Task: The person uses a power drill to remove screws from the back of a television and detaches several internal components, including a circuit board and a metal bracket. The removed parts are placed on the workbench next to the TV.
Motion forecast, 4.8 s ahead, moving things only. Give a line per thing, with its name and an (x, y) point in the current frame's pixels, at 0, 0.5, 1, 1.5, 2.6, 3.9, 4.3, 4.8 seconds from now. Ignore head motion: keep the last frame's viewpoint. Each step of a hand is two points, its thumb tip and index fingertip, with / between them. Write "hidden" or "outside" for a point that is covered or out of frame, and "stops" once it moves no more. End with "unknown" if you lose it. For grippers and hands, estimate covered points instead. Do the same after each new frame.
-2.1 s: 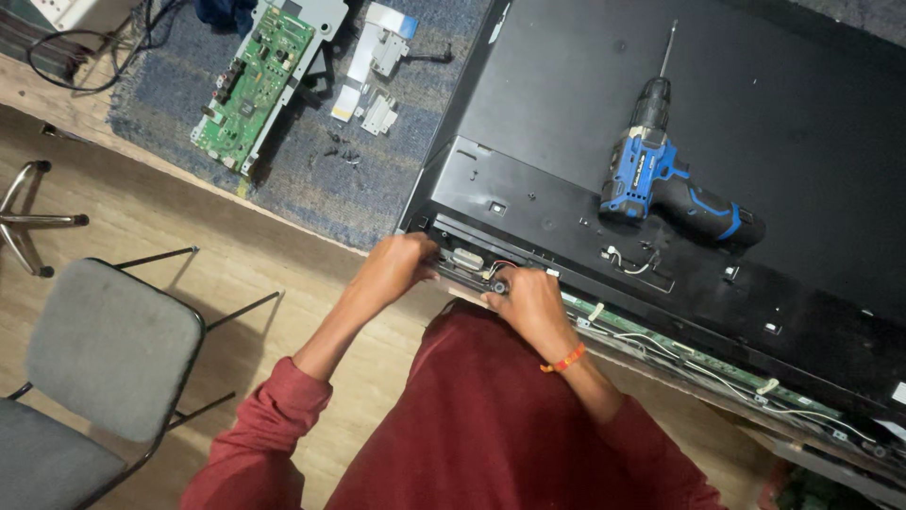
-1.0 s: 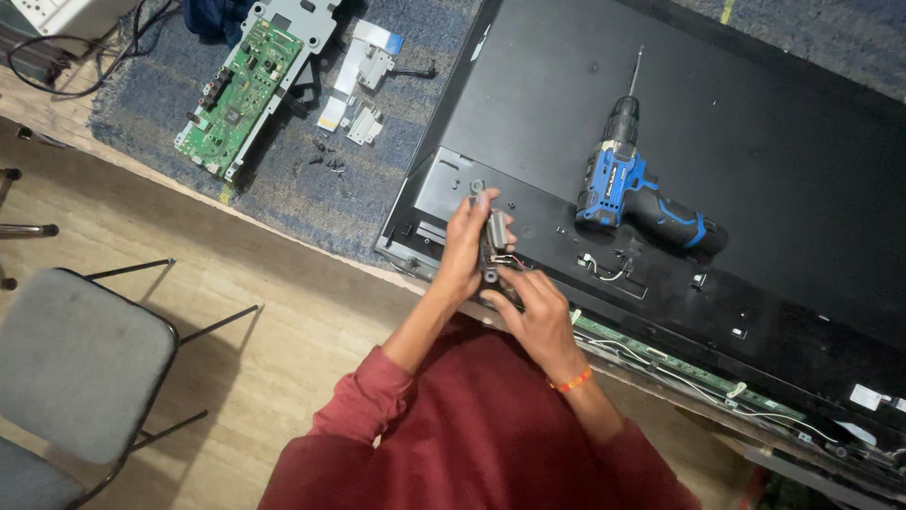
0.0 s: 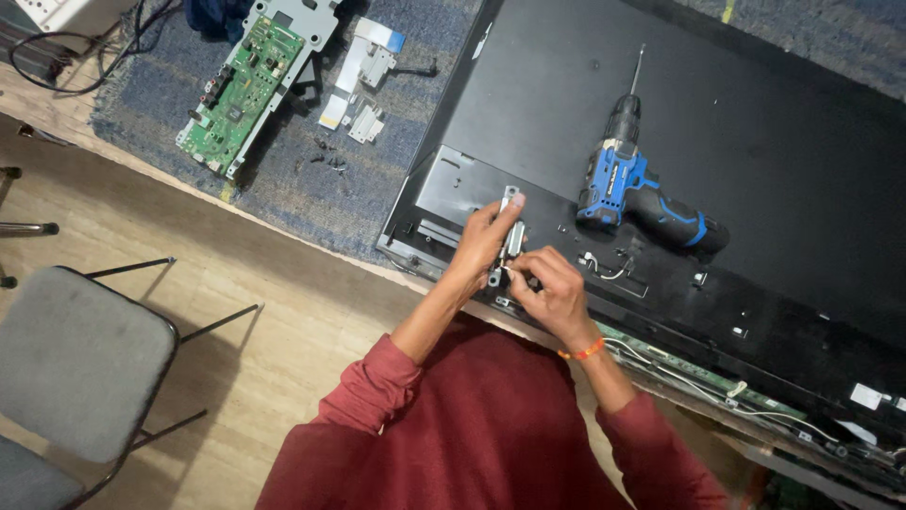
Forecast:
small black rectangular TV speaker: (508, 238) (492, 224) (505, 225) (513, 231) (342, 79) hidden hidden hidden
left hand: (519, 202)/(521, 219) (490, 179)/(504, 201) (507, 184)/(516, 203) (522, 195)/(531, 215) (360, 101)/(334, 83) (778, 443)/(769, 414) (760, 430)/(749, 404) (778, 436)/(765, 415)
right hand: (513, 275)/(515, 269) (531, 255)/(536, 241) (510, 264)/(513, 251) (515, 269)/(514, 260) (541, 240)/(541, 229) (788, 460)/(833, 443) (798, 452)/(809, 433) (806, 449)/(821, 438)

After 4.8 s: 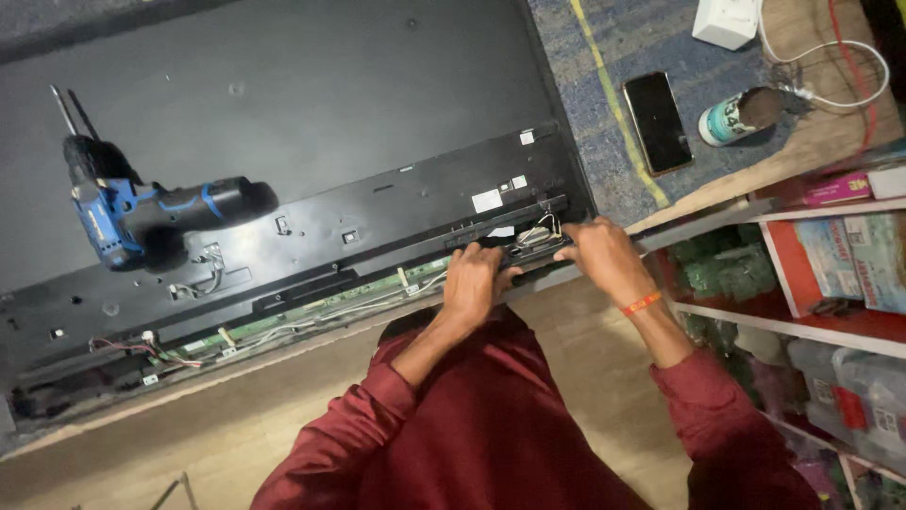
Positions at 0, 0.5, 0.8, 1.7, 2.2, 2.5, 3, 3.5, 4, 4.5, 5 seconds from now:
small black rectangular TV speaker: (535, 246) (542, 236) (544, 239) (536, 230) (494, 232) (486, 242) (500, 244) (494, 259) (503, 266) stops
left hand: (518, 272)/(498, 263) (531, 268)/(513, 247) (531, 271)/(510, 254) (535, 257)/(504, 249) (491, 218)/(493, 212) (453, 224)/(490, 229) (483, 229)/(492, 227) (499, 275)/(480, 239) (503, 288)/(499, 247) stops
right hand: (556, 255)/(566, 232) (569, 250)/(579, 220) (570, 255)/(577, 226) (553, 230)/(561, 205) (515, 177)/(510, 184) (499, 217)/(490, 202) (505, 222)/(502, 213) (525, 232)/(511, 219) (517, 260)/(508, 254) (516, 262)/(511, 257) (517, 260)/(516, 257)

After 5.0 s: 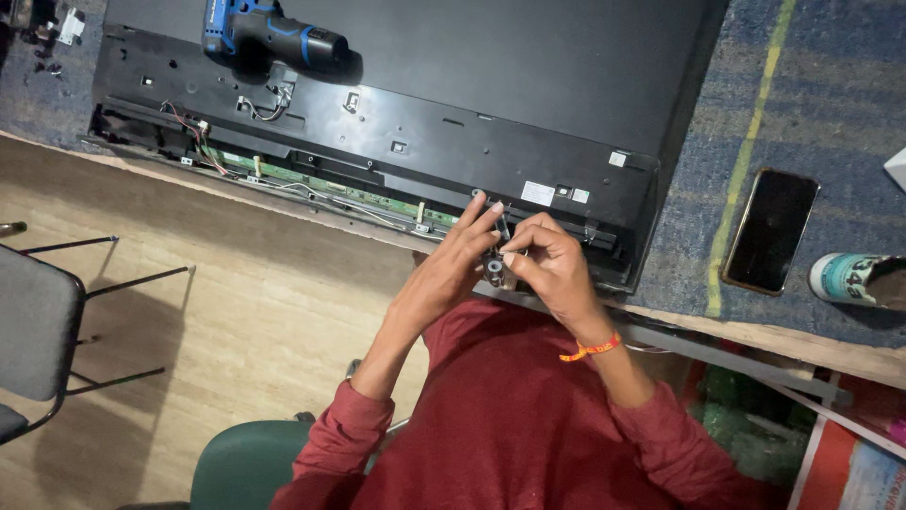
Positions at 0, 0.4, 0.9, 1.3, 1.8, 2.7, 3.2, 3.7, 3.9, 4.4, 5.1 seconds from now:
small black rectangular TV speaker: (495, 256) (474, 253) (478, 248) (472, 254) (482, 259) (365, 221) (129, 215) (22, 86) (42, 89) outside outside
blue and black cordless drill: (231, 24) (231, 24) (231, 24) (231, 24) (231, 24) (231, 24) (231, 24) (231, 24) (231, 24) (231, 21) (242, 167)
left hand: (483, 269)/(498, 234) (473, 271)/(483, 233) (469, 266)/(474, 222) (472, 270)/(478, 230) (472, 272)/(485, 234) (357, 214)/(365, 191) (160, 202)/(191, 182) (103, 95)/(66, 89) (118, 106)/(75, 87) (83, 101)/(34, 86) (184, 147)/(205, 149)
right hand: (509, 259)/(509, 256) (533, 244)/(533, 244) (500, 253)/(494, 246) (496, 262)/(493, 258) (501, 265)/(501, 264) (573, 194)/(571, 211) (557, 132)/(570, 136) (288, 137)/(296, 131) (265, 99)/(271, 87) (265, 64)/outside (245, 157)/(271, 94)

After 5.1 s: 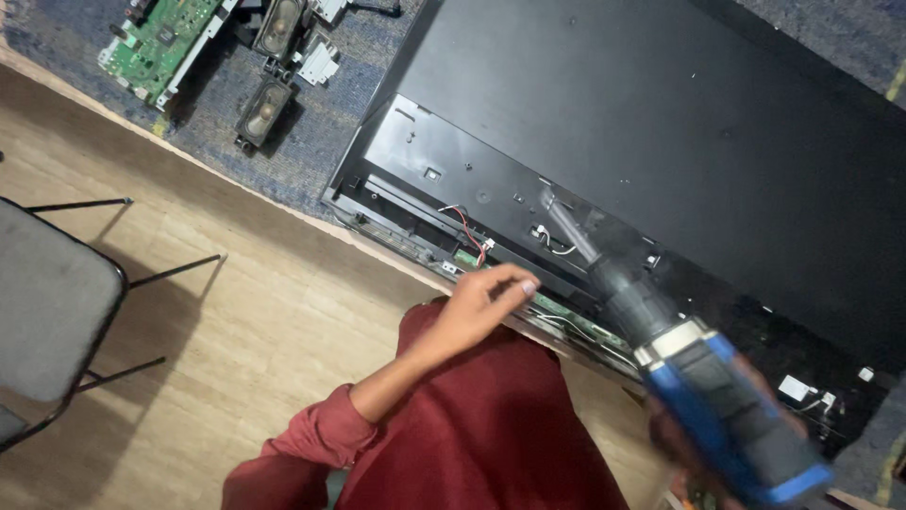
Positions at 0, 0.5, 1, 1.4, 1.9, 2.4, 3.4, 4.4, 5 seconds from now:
blue and black cordless drill: (708, 397) (630, 394) (645, 374) (633, 372) (632, 356) (650, 354) outside (794, 474) outside
left hand: (523, 284)/(530, 285) (540, 318)/(546, 326) (545, 316)/(555, 325) (542, 311)/(556, 322) (546, 324)/(558, 333) (543, 320)/(558, 328) (645, 362)/(650, 369) (636, 391)/(657, 393) (640, 401)/(655, 410)
right hand: (658, 355)/(716, 308) (609, 427)/(639, 362) (622, 408)/(639, 396) (612, 408)/(634, 344) (635, 401)/(620, 311) (650, 409)/(642, 320) outside/(847, 487) outside/(782, 426) outside/(822, 458)

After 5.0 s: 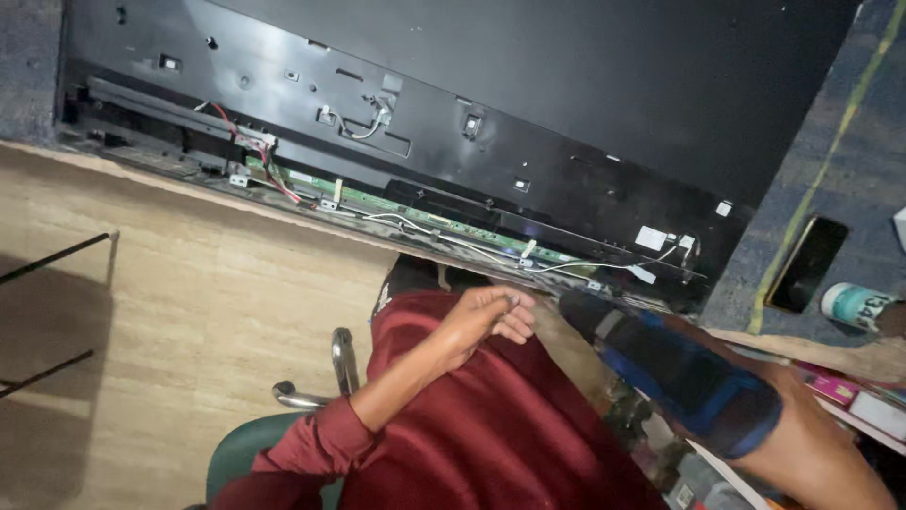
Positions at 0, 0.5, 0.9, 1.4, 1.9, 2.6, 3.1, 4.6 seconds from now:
blue and black cordless drill: (672, 371) (642, 360) (633, 356) (633, 360) (626, 355) (616, 321) (640, 322) (821, 315)
left hand: (510, 299)/(527, 305) (532, 296)/(549, 295) (530, 296)/(547, 292) (528, 295)/(544, 294) (524, 292)/(541, 289) (521, 284)/(536, 287) (516, 279)/(529, 291) (540, 249)/(546, 267)
right hand: (656, 410)/(661, 321) (625, 396)/(646, 351) (614, 397)/(632, 345) (608, 394)/(636, 337) (606, 388)/(634, 319) (622, 355)/(605, 271) (634, 362)/(623, 281) (794, 330)/(875, 303)

